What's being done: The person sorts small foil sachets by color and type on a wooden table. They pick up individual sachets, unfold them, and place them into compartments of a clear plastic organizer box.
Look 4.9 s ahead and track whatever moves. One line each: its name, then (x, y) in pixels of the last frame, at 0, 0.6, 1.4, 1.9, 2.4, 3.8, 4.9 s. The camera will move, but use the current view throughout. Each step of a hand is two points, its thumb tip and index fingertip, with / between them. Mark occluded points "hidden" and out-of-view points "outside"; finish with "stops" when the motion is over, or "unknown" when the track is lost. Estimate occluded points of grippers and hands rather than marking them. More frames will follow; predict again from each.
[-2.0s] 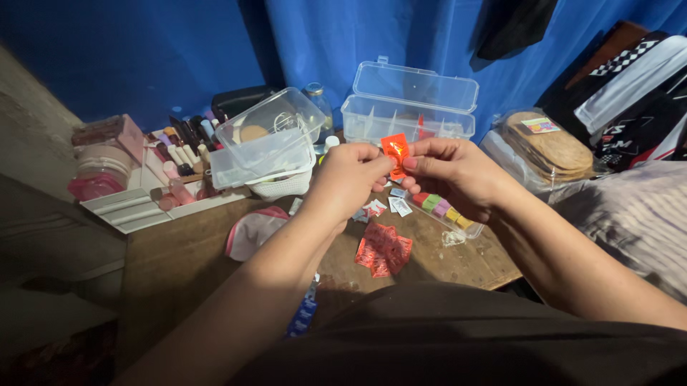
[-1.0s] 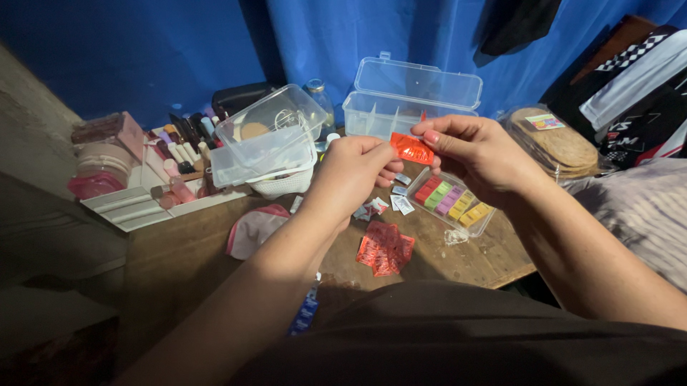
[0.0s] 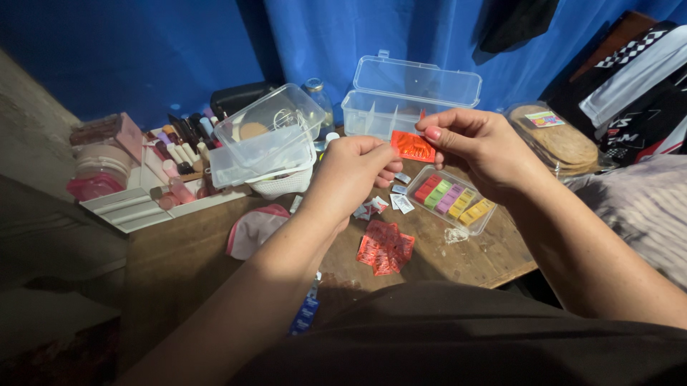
red foil sachet: (412, 147) (413, 147) (430, 127) hidden hidden hidden hidden
red foil sachet: hidden hidden hidden hidden hidden (404, 234) (409, 161)
left hand: (394, 150)/(401, 162) (395, 150)/(401, 160) (387, 147)/(388, 139) (379, 142)/(388, 143) (377, 146)/(384, 144) (378, 144)/(388, 147) (395, 167)/(394, 150)
right hand: (434, 130)/(422, 129) (435, 132)/(423, 129) (452, 133)/(444, 125) (442, 119)/(443, 109) (424, 184)/(417, 178) (416, 236)/(419, 235) (436, 148)/(424, 137)

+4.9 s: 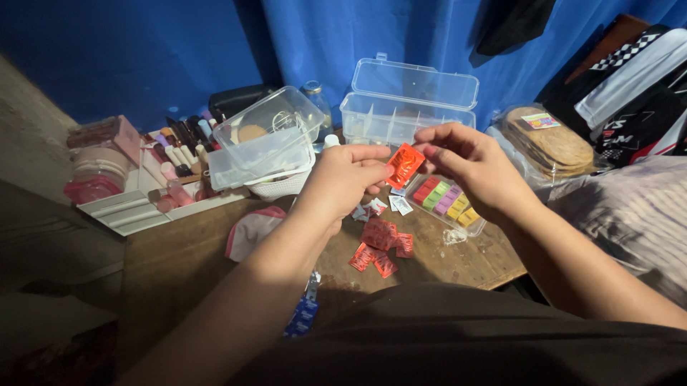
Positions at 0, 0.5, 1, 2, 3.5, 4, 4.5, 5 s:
red foil sachet: (405, 164) (407, 169) (404, 166) (395, 148) (407, 133) stops
left hand: (391, 170)/(390, 152) (399, 173)/(400, 174) (396, 169)/(394, 174) (390, 143)/(388, 149) (388, 131)/(396, 119) (388, 125)/(395, 117) (385, 125)/(381, 96) (383, 129)/(377, 91)
right hand: (431, 151)/(420, 140) (424, 162)/(416, 144) (419, 161)/(411, 149) (410, 173)/(396, 151) (436, 141)/(421, 124) (441, 136)/(428, 128) (430, 143)/(434, 132) (433, 140)/(434, 125)

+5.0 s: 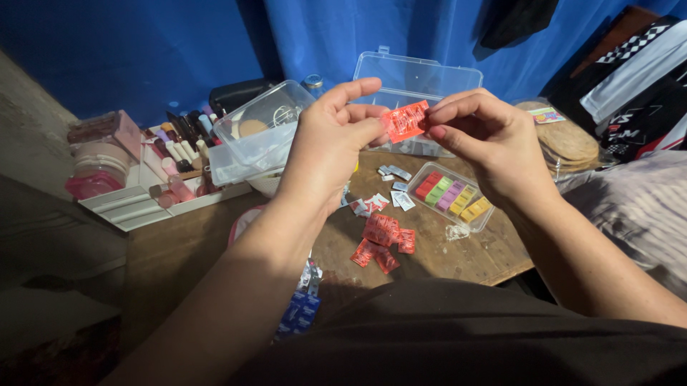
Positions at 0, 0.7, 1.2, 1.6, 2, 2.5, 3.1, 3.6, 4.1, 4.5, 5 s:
red foil sachet: (407, 121) (440, 115) hidden hidden hidden hidden hidden hidden hidden hidden hidden
red foil sachet: (407, 240) (407, 240) (407, 240) (407, 240) (407, 242) (427, 188) (416, 140) (414, 147) (419, 141) stops
left hand: (384, 121)/(378, 83) (376, 158)/(374, 132) (370, 155)/(371, 134) (378, 154)/(382, 141) (382, 158)/(387, 147) (383, 162)/(386, 151) (399, 169)/(399, 143) (403, 150)/(406, 141) (396, 140)/(398, 144) (401, 140)/(403, 147) (394, 145)/(395, 151)
right hand: (436, 132)/(437, 117) (452, 124)/(446, 118) (455, 121)/(449, 109) (406, 230)/(403, 210) (408, 253)/(415, 227) (430, 183)/(431, 177) (439, 151)/(422, 132) (434, 140)/(422, 139) (433, 145)/(423, 141) stops

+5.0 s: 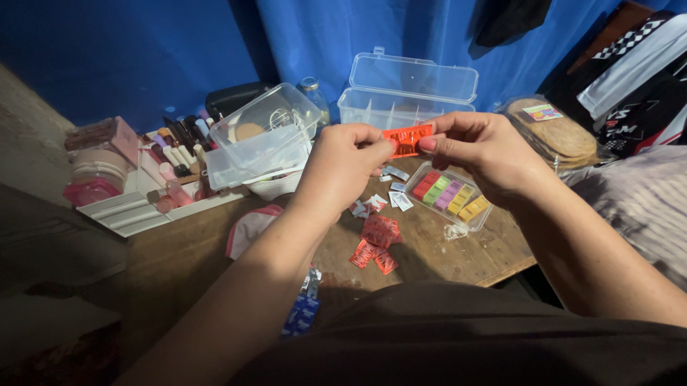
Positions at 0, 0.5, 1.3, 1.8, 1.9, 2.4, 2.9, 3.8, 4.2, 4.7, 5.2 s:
red foil sachet: (408, 140) (404, 137) (421, 113) (417, 126) (417, 126) (414, 127) (399, 161) hidden hidden hidden hidden
red foil sachet: hidden hidden hidden hidden hidden hidden hidden hidden hidden (380, 231) (396, 169)
left hand: (390, 145)/(391, 151) (387, 140)/(385, 146) (388, 109)/(405, 133) (394, 133)/(405, 125) (394, 132)/(403, 121) (390, 135)/(398, 122) (379, 164)/(380, 148) (367, 152)/(368, 141) (370, 153)/(376, 147) (370, 156)/(377, 151) (382, 166)/(378, 152)
right hand: (430, 144)/(420, 138) (430, 143)/(420, 133) (444, 128)/(443, 117) (445, 131)/(441, 118) (444, 131)/(440, 117) (455, 123)/(439, 116) (434, 162)/(418, 157) (439, 138)/(433, 131) (386, 242)/(382, 223) (381, 243)/(387, 231) (416, 174)/(407, 162)

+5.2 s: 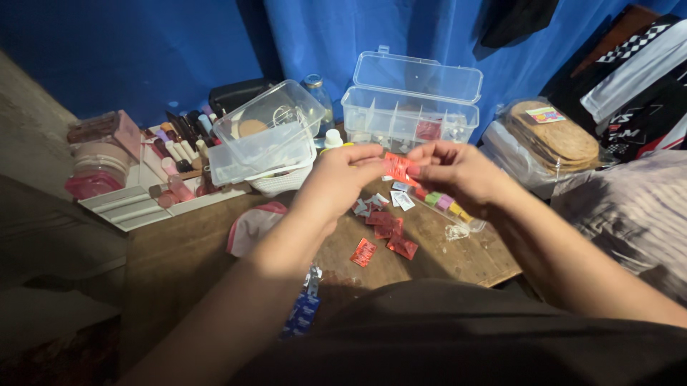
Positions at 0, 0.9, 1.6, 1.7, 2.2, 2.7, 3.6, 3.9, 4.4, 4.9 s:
red foil sachet: (401, 168) (418, 148) (420, 144) (421, 143) (419, 137) (428, 133) (425, 132) (411, 161) (448, 106) hidden
left hand: (387, 165)/(384, 151) (407, 163)/(410, 172) (409, 158)/(412, 166) (412, 157)/(415, 166) (407, 156)/(426, 154) (416, 144)/(428, 148) (412, 154)/(421, 145) (393, 167)/(398, 155) (383, 161)/(387, 147) (378, 160)/(383, 149)
right hand: (420, 173)/(411, 161) (444, 123)/(437, 107) (448, 118)/(440, 103) (448, 117)/(441, 101) (449, 111)/(426, 99) (445, 113)/(437, 106) (446, 111)/(437, 103) (430, 159)/(419, 156) (458, 106)/(456, 98) (431, 160)/(423, 157)

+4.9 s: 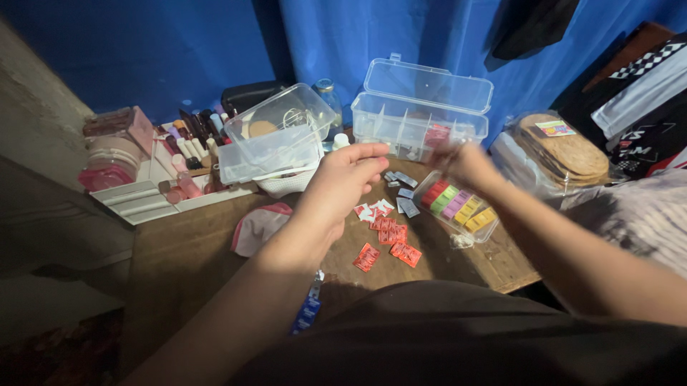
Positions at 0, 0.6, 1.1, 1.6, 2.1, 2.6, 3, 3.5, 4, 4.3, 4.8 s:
red foil sachet: (406, 254) (410, 239) (417, 166) (412, 167) (409, 179) (420, 154) (420, 154) (422, 150) stops
left hand: (384, 163)/(389, 152) (388, 166)/(395, 158) (394, 169)/(397, 165) (401, 168)/(402, 170) (403, 166)/(405, 169) (397, 137)/(401, 164) (392, 163)/(396, 141) (393, 158)/(399, 133) (393, 153)/(400, 129) (394, 153)/(393, 126) (391, 155)/(389, 126)
right hand: (436, 165)/(429, 162) (408, 247)/(408, 242) (424, 173)/(411, 164) (425, 160)/(417, 169) (419, 172)/(413, 175) (424, 164)/(427, 157) (425, 174)/(422, 157) (434, 161)/(426, 134) (436, 154)/(426, 135) (439, 151)/(431, 127) (441, 147)/(426, 141)

